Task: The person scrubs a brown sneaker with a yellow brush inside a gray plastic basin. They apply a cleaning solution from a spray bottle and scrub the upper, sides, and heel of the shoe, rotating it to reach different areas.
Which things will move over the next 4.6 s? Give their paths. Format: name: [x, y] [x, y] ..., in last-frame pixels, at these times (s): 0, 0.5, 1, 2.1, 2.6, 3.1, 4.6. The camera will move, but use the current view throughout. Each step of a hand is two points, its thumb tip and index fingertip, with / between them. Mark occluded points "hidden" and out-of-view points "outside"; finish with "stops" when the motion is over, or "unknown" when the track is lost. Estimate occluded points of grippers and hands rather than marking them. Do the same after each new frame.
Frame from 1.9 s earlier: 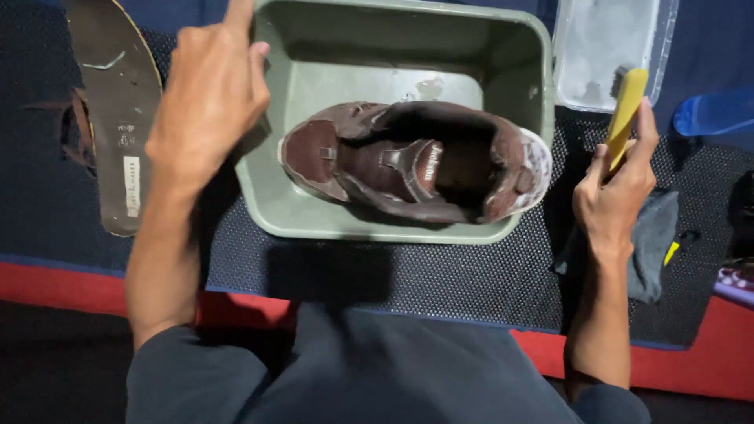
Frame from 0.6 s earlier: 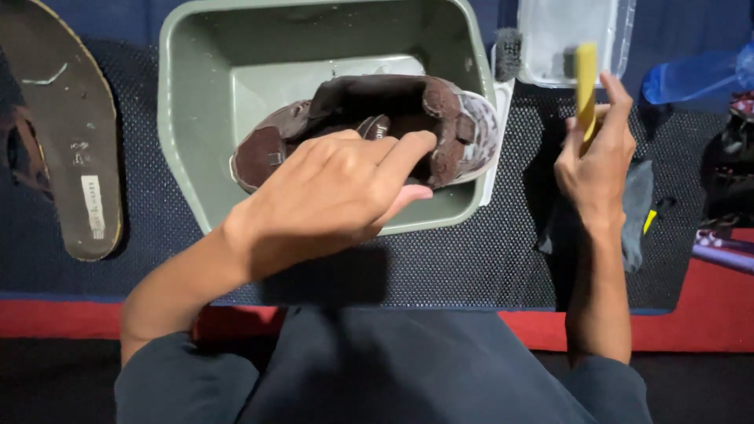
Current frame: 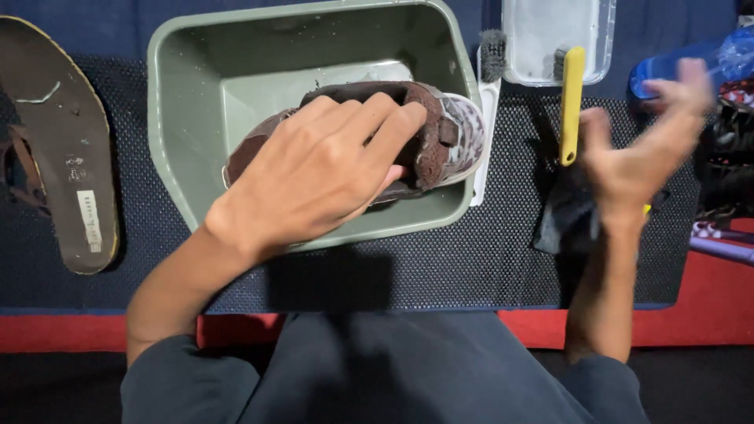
brown sneaker: [371, 141] [364, 146] [356, 166] [364, 122] [371, 108] [391, 82] [388, 88]
blue spray bottle: [707, 65] [691, 64] [682, 148] [586, 197] [588, 197] [559, 201] [749, 56]
left hand: [399, 171]/[411, 117] [376, 164]/[436, 142] [421, 230]/[446, 224] [424, 147]/[421, 133] [429, 120]/[418, 105] [428, 14]/[397, 36] [443, 28]/[442, 17]
right hand: [592, 103]/[646, 82] [734, 39]/[714, 32] [699, 145]/[665, 136] [535, 217]/[527, 159] [541, 209]/[531, 173] [521, 206]/[504, 164] [643, 84]/[715, 78]

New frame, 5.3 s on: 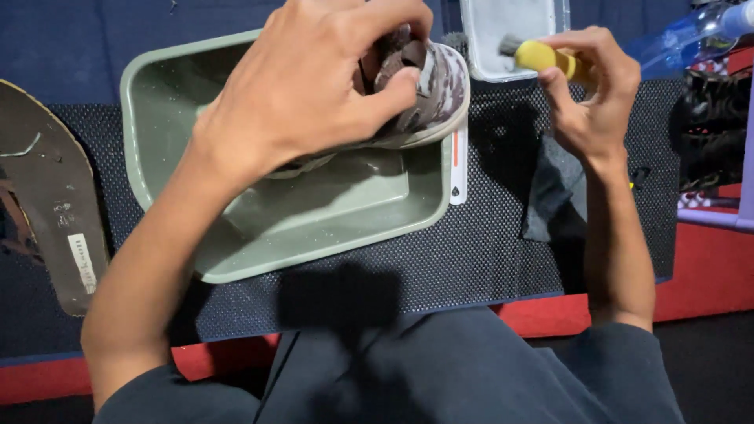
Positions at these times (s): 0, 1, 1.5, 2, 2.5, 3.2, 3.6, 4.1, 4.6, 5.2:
brown sneaker: [359, 106] [346, 104] [343, 113] [352, 103] [342, 102] [350, 107] [344, 105] [335, 108] [335, 111] [335, 124]
yellow brush: [560, 62] [463, 68] [470, 53] [477, 28] [496, 29] [488, 46] [449, 85] [435, 98] [442, 96] [463, 75]
left hand: [406, 76]/[415, 43] [398, 32]/[397, 33] [394, 38]/[399, 42] [393, 22]/[397, 26] [383, 21]/[392, 23] [391, 56]/[407, 15] [353, 58]/[405, 16] [344, 62]/[397, 37] [346, 76]/[401, 46] [336, 84]/[400, 61]
right hand: [542, 60]/[547, 44] [501, 125]/[428, 68] [500, 121]/[431, 66] [481, 58]/[447, 52] [508, 69]/[446, 67] [466, 83]/[436, 80] [425, 94]/[409, 99] [402, 93]/[399, 107] [418, 117]/[394, 124] [472, 141]/[415, 115]

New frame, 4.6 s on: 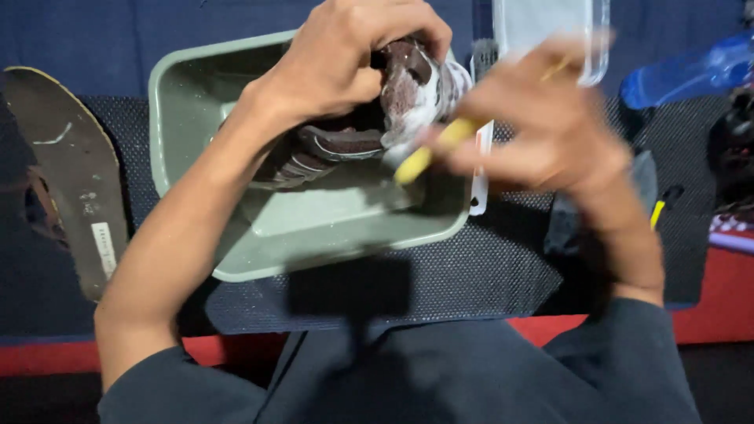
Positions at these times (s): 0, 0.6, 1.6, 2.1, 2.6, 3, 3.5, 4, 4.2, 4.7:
brown sneaker: [359, 120] [358, 134] [361, 136] [359, 132] [352, 135] [354, 133] [349, 136] [345, 139] [346, 137] [341, 134]
yellow brush: [477, 120] [499, 99] [484, 90] [495, 79] [506, 90] [520, 86] [516, 90] [500, 105] [508, 99] [491, 125]
left hand: [373, 85]/[432, 59] [362, 92]/[429, 74] [371, 92]/[435, 73] [369, 93]/[434, 73] [372, 88]/[432, 73] [375, 79]/[436, 71] [383, 89]/[434, 76] [379, 89]/[430, 75] [377, 90]/[432, 75] [378, 77]/[438, 71]
right hand: [447, 135]/[420, 140] [501, 163]/[442, 130] [478, 88]/[460, 86] [482, 94]/[469, 87] [485, 114]/[484, 122] [486, 119]/[471, 111] [498, 115]/[481, 126] [467, 139]/[458, 135] [482, 138]/[462, 144] [456, 140]/[465, 137]

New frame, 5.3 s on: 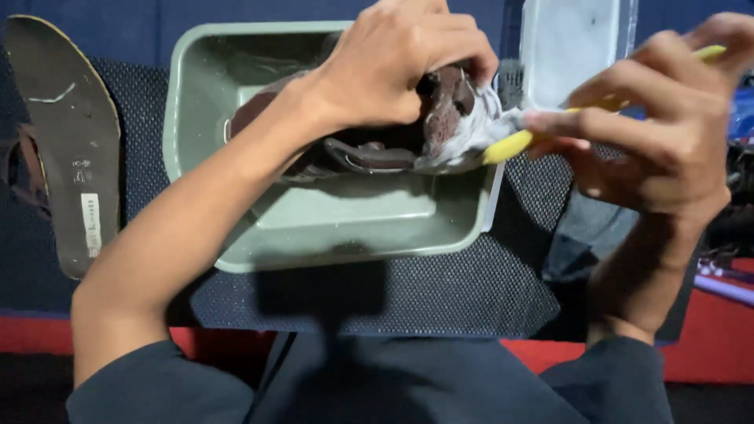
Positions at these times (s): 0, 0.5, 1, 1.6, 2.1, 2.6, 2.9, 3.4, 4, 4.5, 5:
yellow brush: [583, 114] [578, 112] [528, 113] [504, 114] [498, 143] [508, 128] [528, 92] [526, 99] [524, 113] [520, 100] [509, 87]
right hand: [513, 143]/[501, 139] [509, 157]/[516, 147] [518, 133]/[492, 116] [494, 120]/[471, 105] [533, 121]/[481, 115] [546, 129]/[500, 118] [557, 122]/[517, 116] [550, 113]/[506, 118] [559, 126]/[519, 110] [523, 103]/[494, 94] [551, 114]/[511, 116]

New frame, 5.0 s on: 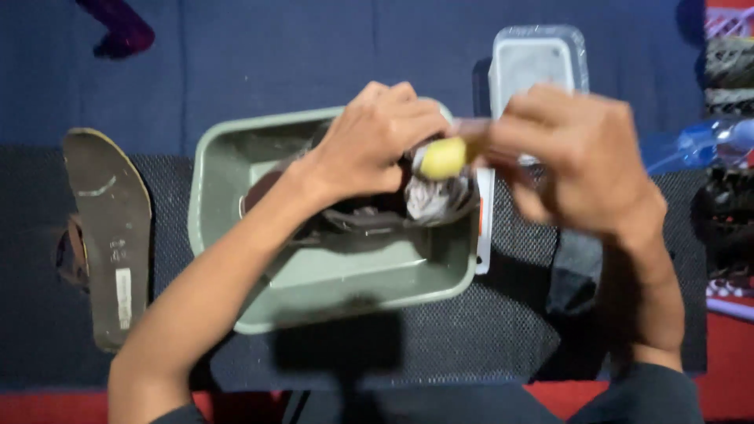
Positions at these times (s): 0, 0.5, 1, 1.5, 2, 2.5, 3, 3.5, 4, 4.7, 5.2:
yellow brush: [474, 147] [474, 180] [493, 175] [502, 167] [512, 141] [510, 153] [500, 156] [498, 134] [490, 152] [486, 169] [510, 131]
right hand: [513, 166]/[478, 171] [473, 179]/[454, 176] [512, 165]/[498, 190] [503, 167]/[485, 173] [502, 176]/[488, 163] [501, 172]/[492, 179] [496, 152]/[504, 163] [484, 148]/[473, 140] [478, 164]/[470, 168] [484, 161]/[484, 169] [488, 159]/[475, 146]

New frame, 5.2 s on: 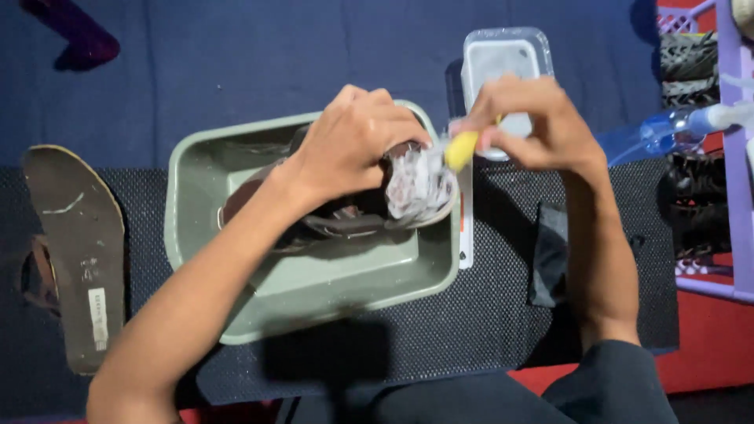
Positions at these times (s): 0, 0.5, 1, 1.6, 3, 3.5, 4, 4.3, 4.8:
yellow brush: [485, 130] [487, 144] [491, 154] [473, 176] [492, 134] [494, 144] [504, 164] [477, 188] [455, 204]
left hand: [384, 157]/[425, 143] [390, 144]/[422, 144] [379, 132]/[421, 127] [384, 134]/[420, 130] [385, 136]/[419, 131] [382, 134]/[422, 131] [385, 132]/[423, 127] [379, 132]/[420, 126] [385, 135]/[423, 131]
right hand: [467, 157]/[453, 146] [473, 181]/[466, 172] [473, 180]/[467, 173] [469, 184]/[456, 171] [474, 164]/[459, 146] [475, 184]/[463, 166] [465, 182]/[464, 173] [435, 196]/[425, 187] [420, 196]/[419, 196]

